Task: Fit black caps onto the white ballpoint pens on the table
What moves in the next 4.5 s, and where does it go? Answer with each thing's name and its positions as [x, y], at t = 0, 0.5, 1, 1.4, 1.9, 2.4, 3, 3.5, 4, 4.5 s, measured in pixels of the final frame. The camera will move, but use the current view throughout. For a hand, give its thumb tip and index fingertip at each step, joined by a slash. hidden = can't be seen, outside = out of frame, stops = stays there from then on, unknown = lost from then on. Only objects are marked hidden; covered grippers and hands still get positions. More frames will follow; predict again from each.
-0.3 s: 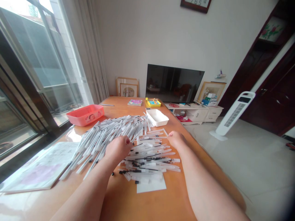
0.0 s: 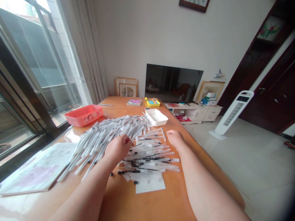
white ballpoint pen: hidden [147, 134] [153, 133] [154, 132] [155, 132] [159, 129] [149, 133] [148, 138] [145, 128] [153, 131]
left hand: [130, 142]/[128, 146] [138, 141]/[138, 144] [142, 141]/[142, 140] [143, 139]/[141, 145] [145, 141]/[144, 139] [138, 134]/[138, 144] [139, 138]/[137, 134] [152, 148]/[145, 143] [138, 134]/[137, 139] [140, 136]/[139, 146]
right hand: [168, 136]/[167, 138] [155, 129]/[152, 133] [155, 127]/[153, 132] [155, 127]/[154, 132] [156, 126]/[154, 132] [163, 123]/[161, 127] [156, 129]/[154, 132] [152, 143]/[150, 137] [151, 134]/[150, 133] [154, 128]/[150, 132]

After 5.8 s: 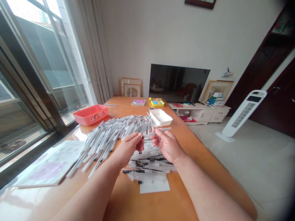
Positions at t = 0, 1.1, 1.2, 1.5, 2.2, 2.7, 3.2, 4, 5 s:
white ballpoint pen: [157, 133] [156, 133] [157, 133] [157, 133] [170, 127] [157, 132] hidden hidden hidden
white ballpoint pen: hidden hidden hidden hidden hidden hidden [153, 139] [156, 134] [160, 132]
left hand: [144, 133]/[144, 143] [141, 132]/[140, 145] [140, 132]/[139, 143] [145, 142]/[144, 144] [126, 139]/[128, 137] [132, 141]/[130, 139] [125, 140]/[125, 142] [148, 143]/[147, 143] [150, 140]/[147, 144]
right hand: [158, 129]/[154, 132] [158, 129]/[155, 133] [158, 129]/[155, 132] [159, 128]/[157, 131] [171, 123]/[171, 128] [158, 140]/[157, 136] [156, 144]/[156, 141] [156, 131]/[152, 135] [160, 127]/[157, 132]

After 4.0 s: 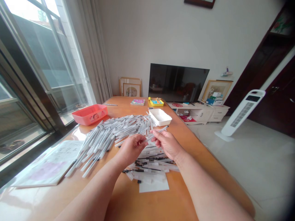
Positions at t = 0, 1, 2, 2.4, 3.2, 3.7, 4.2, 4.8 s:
white ballpoint pen: [156, 134] [159, 131] [161, 130] [150, 136] [148, 138] stops
left hand: [147, 142]/[146, 143] [149, 139]/[147, 144] [144, 139]/[141, 136] [145, 135]/[145, 131] [139, 134]/[138, 136] [140, 134]/[137, 141] [140, 134]/[136, 144] [137, 132]/[136, 143]
right hand: [155, 131]/[152, 135] [160, 126]/[157, 132] [164, 125]/[161, 130] [149, 140]/[151, 144] [150, 140]/[153, 147] [150, 141]/[150, 143] stops

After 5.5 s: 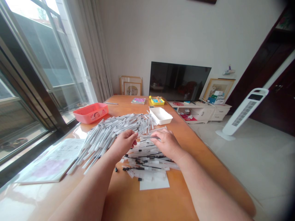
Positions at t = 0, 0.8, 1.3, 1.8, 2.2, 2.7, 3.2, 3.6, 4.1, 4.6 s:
white ballpoint pen: [150, 137] [154, 135] [170, 139] [177, 135] [176, 134] [173, 135] [173, 136] [173, 136] [173, 136] hidden
white ballpoint pen: hidden hidden hidden hidden hidden hidden hidden hidden [135, 130] [152, 131]
left hand: [139, 134]/[137, 140] [139, 143]/[142, 140] [129, 138]/[133, 136] [138, 140]/[139, 139] [138, 138]/[138, 139] [134, 137]/[137, 137] [132, 136]/[135, 134] [130, 136]/[134, 134] [132, 132]/[133, 131] [141, 134]/[141, 131]
right hand: [153, 140]/[152, 139] [156, 134]/[158, 133] [168, 128]/[170, 129] [177, 133]/[178, 134] [176, 137]/[177, 135] [168, 139]/[174, 137] [171, 134]/[177, 138] [173, 135]/[175, 136] [174, 132]/[177, 133] [165, 123]/[161, 127]

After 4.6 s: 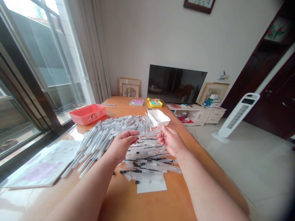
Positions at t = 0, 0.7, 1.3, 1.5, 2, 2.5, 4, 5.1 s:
white ballpoint pen: [150, 133] [153, 132] [158, 131] [159, 131] [164, 128] [150, 133] [146, 139] [147, 139]
left hand: [139, 136]/[139, 134] [141, 135]/[140, 142] [146, 139]/[146, 141] [147, 138]/[145, 146] [138, 131]/[139, 142] [143, 135]/[143, 133] [138, 134]/[133, 144] [139, 135]/[137, 144]
right hand: [163, 126]/[159, 129] [167, 124]/[162, 128] [159, 127]/[155, 132] [159, 127]/[155, 131] [169, 123]/[166, 126] [154, 134]/[155, 138] [147, 142]/[147, 143] [148, 143]/[148, 143]

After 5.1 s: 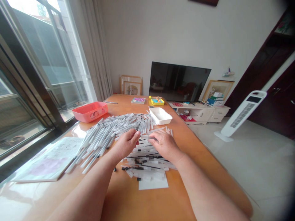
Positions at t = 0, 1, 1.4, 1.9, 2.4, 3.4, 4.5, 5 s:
white ballpoint pen: [149, 136] [149, 136] [151, 136] [158, 131] [172, 131] hidden hidden hidden
left hand: [141, 133]/[138, 142] [141, 134]/[138, 141] [136, 133]/[131, 143] [134, 140]/[135, 140] [142, 145]/[143, 144] [134, 144]/[137, 144] [115, 126]/[115, 125] [119, 128]/[120, 127]
right hand: [150, 140]/[149, 140] [150, 141]/[150, 140] [153, 140]/[152, 139] [163, 135]/[157, 134] [175, 132]/[170, 132] [148, 152]/[149, 153] [156, 145]/[154, 147] [158, 136]/[159, 138]

